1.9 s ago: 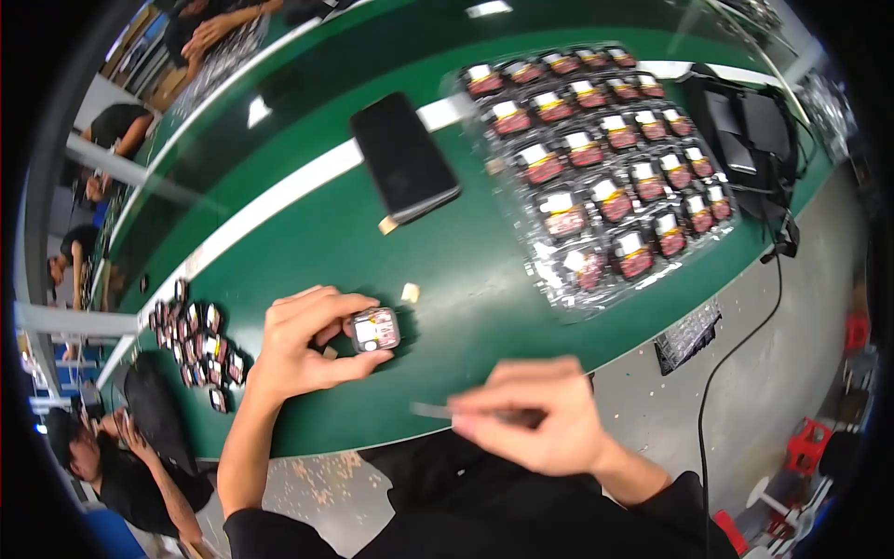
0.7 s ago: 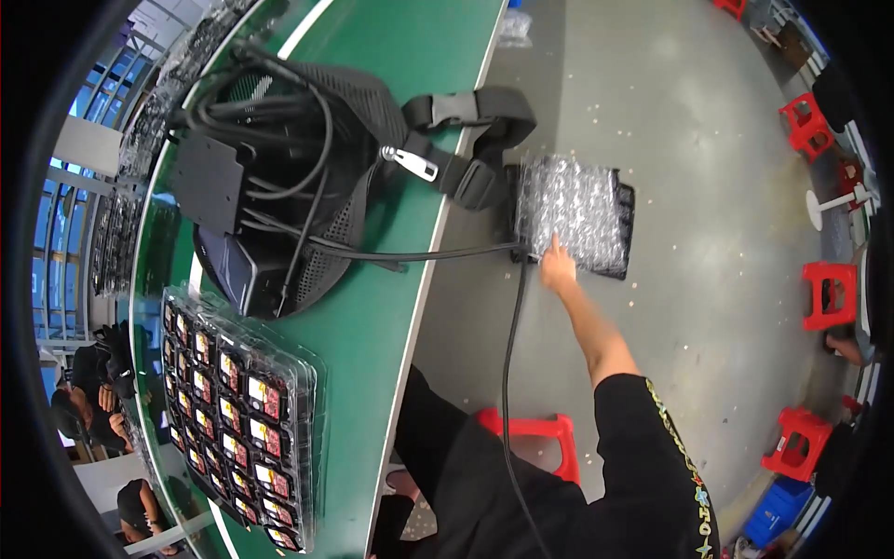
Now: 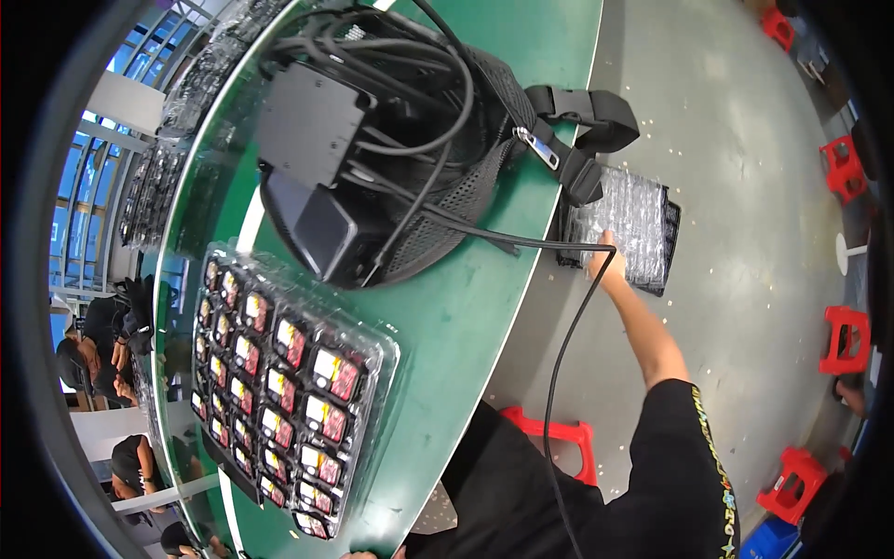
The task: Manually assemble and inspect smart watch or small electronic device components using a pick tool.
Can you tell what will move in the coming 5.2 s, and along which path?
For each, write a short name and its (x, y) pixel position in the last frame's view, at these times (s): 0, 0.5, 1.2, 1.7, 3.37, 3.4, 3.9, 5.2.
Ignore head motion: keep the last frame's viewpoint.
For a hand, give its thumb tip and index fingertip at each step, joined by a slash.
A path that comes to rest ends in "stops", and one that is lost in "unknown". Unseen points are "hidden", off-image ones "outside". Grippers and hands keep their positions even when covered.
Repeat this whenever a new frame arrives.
metal tweezers: hidden hidden hidden (415, 395) hidden hidden hidden (327, 542)
clear plastic tray: (619, 224) (761, 174) (186, 220) (287, 393) (269, 393) stops
open smartwatch case: hidden hidden (220, 553) (220, 553) (219, 526) (219, 526) outside (303, 558)
left hand: (399, 548)/outside (408, 544)/outside (406, 542)/(389, 540) (400, 521)/(343, 503) (228, 520)/(218, 517) (227, 519)/(217, 515) (317, 549)/(287, 528) outside/(306, 537)
right hand: (595, 257)/(599, 250) (807, 165)/(817, 144) unknown

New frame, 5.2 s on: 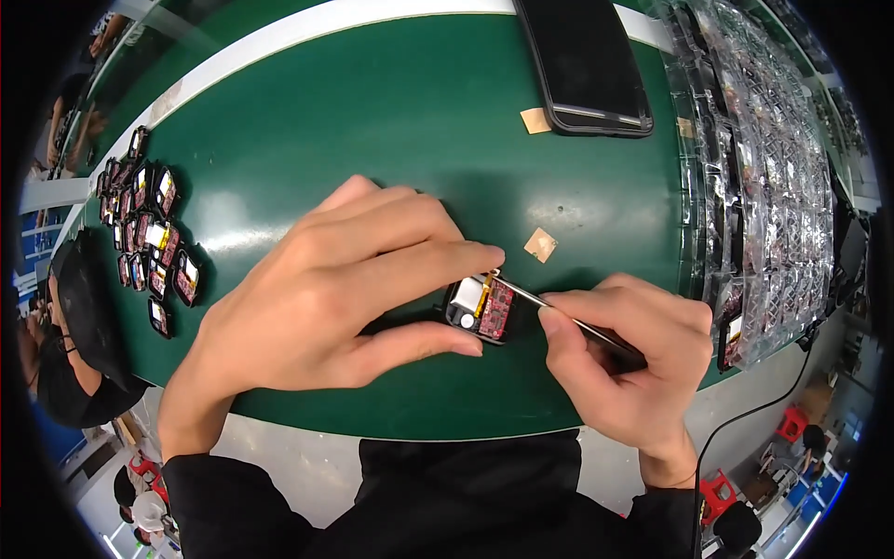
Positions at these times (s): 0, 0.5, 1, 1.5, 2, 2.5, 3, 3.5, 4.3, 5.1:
metal tweezers: (566, 317) (542, 308) (548, 315) (549, 324) (581, 303) (536, 303) (762, 323) (802, 190) (558, 287) (537, 316)
open smartwatch case: (479, 306) (478, 304) (465, 310) (468, 320) (471, 301) (474, 323) (723, 321) (788, 173) (795, 171) (795, 171)
open smartwatch case: hidden hidden hidden hidden hidden hidden hidden (276, 178) (407, 252) (425, 296)
left hand: (456, 358)/(490, 256) (463, 357)/(478, 258) (444, 370)/(468, 263) (450, 372)/(469, 281) (468, 343)/(498, 270) (431, 316)/(489, 232) (146, 156)/(136, 146) (279, 203)/(288, 131) (405, 328)/(415, 181) (412, 345)/(423, 256)
right hand: (546, 317)/(554, 301) (550, 322)/(556, 289) (552, 323)/(547, 294) (549, 328)/(541, 302) (575, 316)/(583, 291) (490, 325)/(502, 276) (680, 341)/(755, 288) (778, 176)/(798, 179) (535, 299)/(531, 261) (517, 314)/(509, 296)

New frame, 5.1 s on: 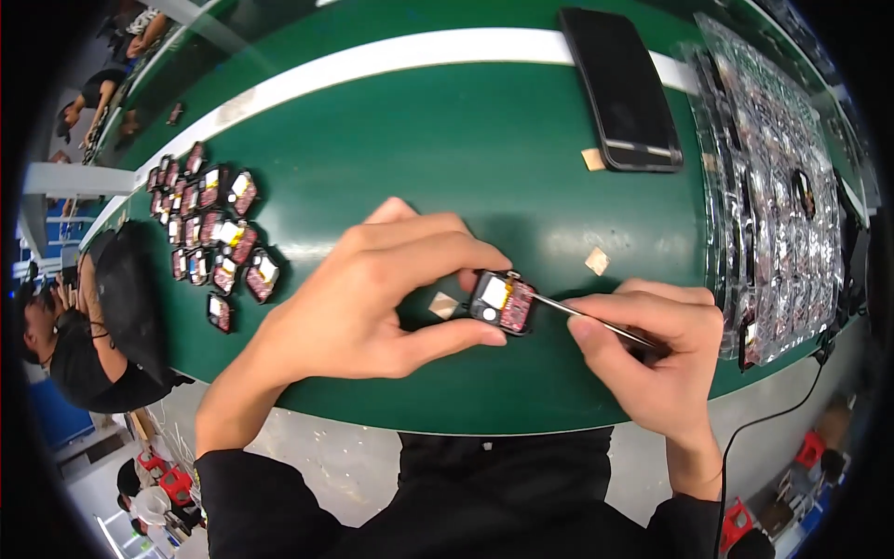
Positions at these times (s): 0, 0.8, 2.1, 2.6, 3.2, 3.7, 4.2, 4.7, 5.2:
metal tweezers: (594, 320) (566, 310) (560, 322) (560, 324) (561, 327) (569, 334) (544, 314) (716, 330) (799, 147)
open smartwatch case: (503, 302) (501, 300) (484, 316) (486, 318) (490, 322) (488, 320) (501, 312) (666, 308) (781, 140)
open smartwatch case: (176, 112) (176, 112) (176, 112) (176, 112) (176, 112) (176, 112) (176, 112) (176, 112) (270, 54)
left hand: (486, 346)/(503, 268) (483, 348)/(503, 257) (466, 373)/(488, 276) (466, 380)/(487, 278) (467, 371)/(480, 288) (465, 373)/(487, 289) (452, 336)/(527, 253) (344, 102)/(344, 67) (279, 59)/(268, 47)
right hand: (577, 319)/(573, 304) (577, 325)/(569, 287) (568, 328)/(553, 300) (569, 330)/(555, 304) (567, 332)/(552, 304) (576, 338)/(568, 309) (507, 342)/(530, 282) (642, 342)/(704, 276) (782, 143)/(792, 152)

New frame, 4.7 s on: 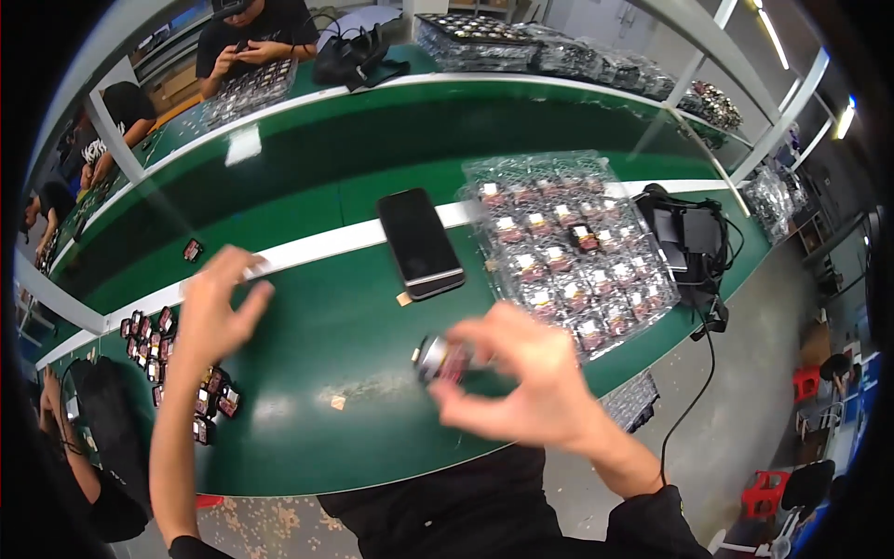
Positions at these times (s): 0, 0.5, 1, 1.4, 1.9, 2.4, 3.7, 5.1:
metal tweezers: (486, 361) (581, 201) (497, 378) (433, 395) (431, 395) (423, 390) (428, 399) (426, 400)
open smartwatch case: (441, 361) (561, 208) (560, 204) (560, 204) (560, 204) (560, 204) (560, 204) hidden
open smartwatch case: (193, 250) (198, 235) (367, 379) (369, 380) (377, 393) (378, 392) (373, 399) (375, 401)
left hand: (262, 289)/(259, 266) (210, 246)/(201, 234) (375, 404)/(393, 338) (369, 408)/(365, 364) (381, 430)/(379, 377) (386, 433)/(376, 377) (374, 439)/(372, 382) (378, 443)/(374, 386)
right hand: (444, 385)/(452, 336) (560, 210)/(581, 207) (494, 394)/(471, 372) (424, 401)/(418, 389) (428, 397)/(420, 385) (430, 396)/(417, 378) (433, 402)/(415, 388) (429, 403)/(413, 387)

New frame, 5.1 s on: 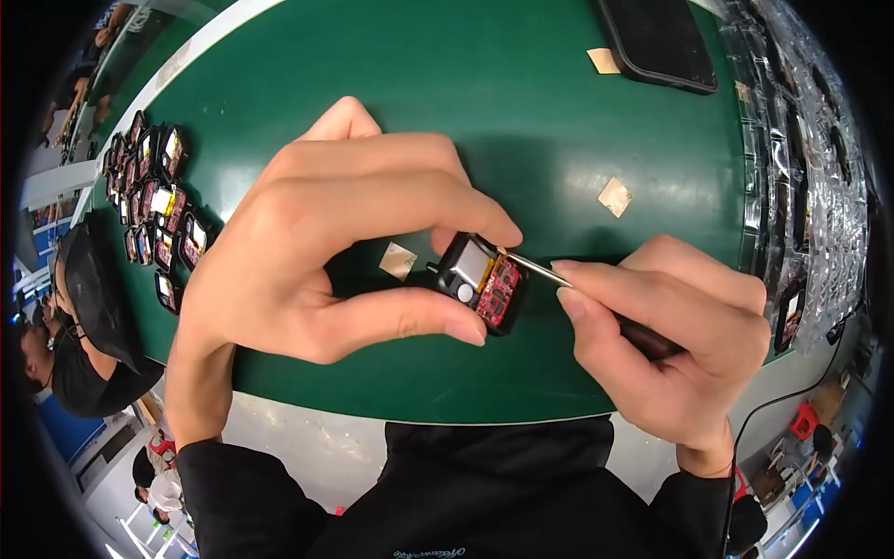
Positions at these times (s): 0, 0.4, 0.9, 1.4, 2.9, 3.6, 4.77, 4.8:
left hand: (460, 364)/(480, 231) (462, 363)/(480, 239) (460, 375)/(461, 214) (463, 368)/(469, 224) (467, 370)/(466, 221) (473, 372)/(477, 221) (464, 360)/(481, 236) (467, 359)/(482, 238)

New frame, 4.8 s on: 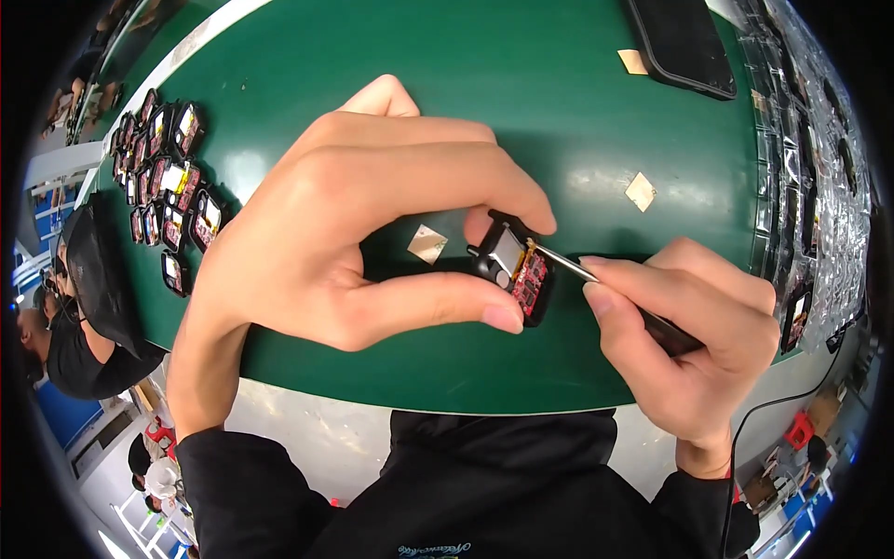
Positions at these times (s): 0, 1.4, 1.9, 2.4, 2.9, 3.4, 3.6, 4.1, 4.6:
metal tweezers: (609, 292) (576, 258) (609, 255) hidden hidden (688, 283) (649, 249) (648, 264) (611, 284)
open smartwatch case: (513, 268) (531, 254) (552, 234) hidden hidden hidden hidden hidden hidden
open smartwatch case: hidden (98, 87) (98, 87) (159, 49) (199, 1) (511, 230) (511, 230) (524, 242) (515, 263)
left hand: (488, 345)/(507, 224) (473, 286)/(565, 188) (232, 6)/outside (168, 57)/(163, 48) (234, 30)/outside (487, 296)/(567, 144) (495, 291)/(517, 158) (486, 292)/(513, 196) (490, 321)/(519, 210)
right hand: (603, 294)/(593, 261) (531, 292)/(566, 221) (547, 274)/(587, 215) unknown

